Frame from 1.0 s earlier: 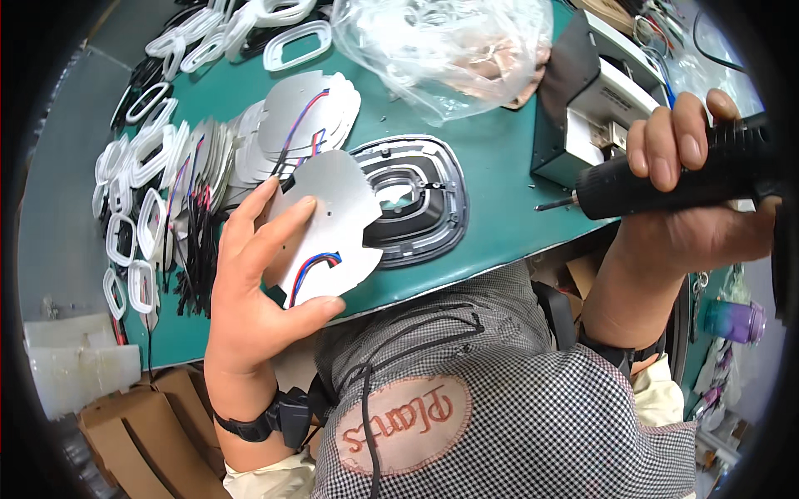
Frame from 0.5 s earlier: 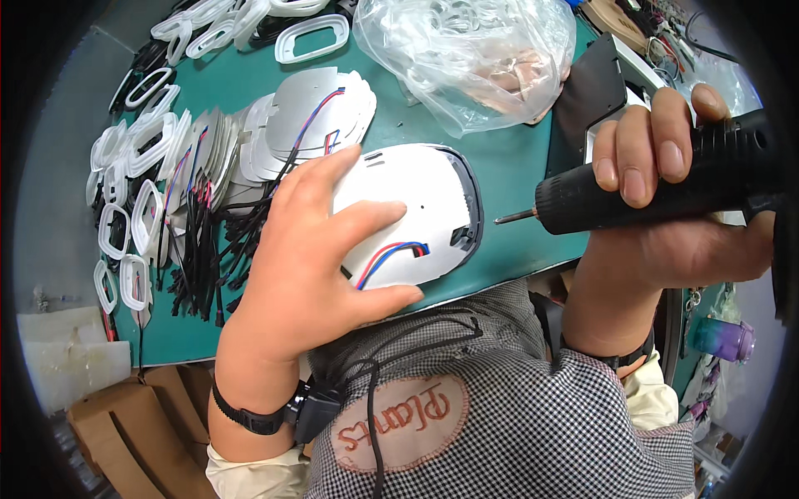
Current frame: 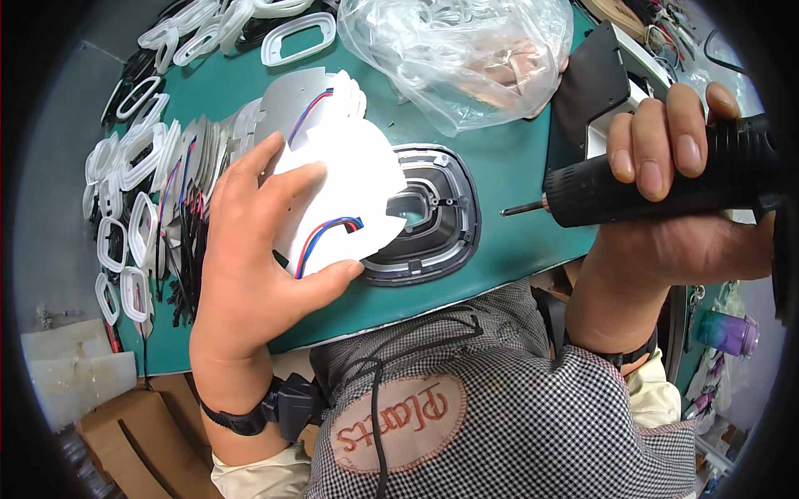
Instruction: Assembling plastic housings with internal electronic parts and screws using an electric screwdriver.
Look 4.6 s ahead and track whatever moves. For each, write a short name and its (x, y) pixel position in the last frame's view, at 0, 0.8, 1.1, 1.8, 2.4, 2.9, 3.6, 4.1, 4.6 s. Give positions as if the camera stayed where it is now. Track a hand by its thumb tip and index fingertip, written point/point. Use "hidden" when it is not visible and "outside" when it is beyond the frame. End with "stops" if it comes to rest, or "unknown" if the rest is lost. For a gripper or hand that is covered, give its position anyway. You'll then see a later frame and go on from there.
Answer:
black electric screwdriver: (662, 178) (667, 182) (663, 167) (676, 151) (695, 180) (693, 203) (650, 157) (617, 131) (675, 173)
silver plate with red and blue wires: (335, 202) (289, 165) (149, 201) (159, 228) stops
white plastic ring frame: (141, 157) (141, 157) (141, 157) (135, 156) (137, 142) (396, 220) (411, 219) (389, 236) (389, 236)
left hand: (337, 266)/(314, 172) (311, 231)/(261, 139) (170, 229)/(131, 198) (139, 172)/(134, 162) (166, 187)/(152, 185) (389, 257)/(374, 241) (389, 253)/(379, 168) (390, 256)/(384, 170) (395, 259)/(381, 175)

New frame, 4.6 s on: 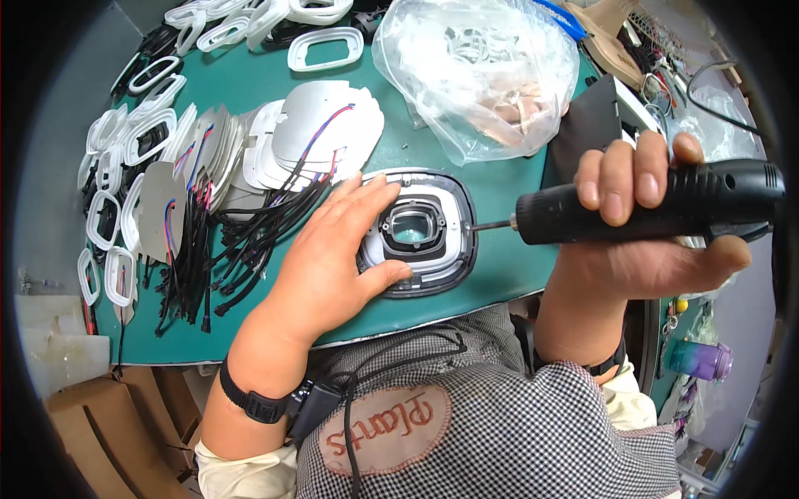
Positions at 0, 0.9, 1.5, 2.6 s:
black electric screwdriver: (649, 205) (683, 230) (678, 240) (673, 225)
left hand: (394, 269)/(392, 189) (446, 253)/(453, 260) (471, 276)/(468, 283) (415, 271)/(418, 215)
right hand: (743, 287)/(691, 127) (729, 281)/(685, 179) (724, 274)/(680, 188) (720, 273)/(670, 176)

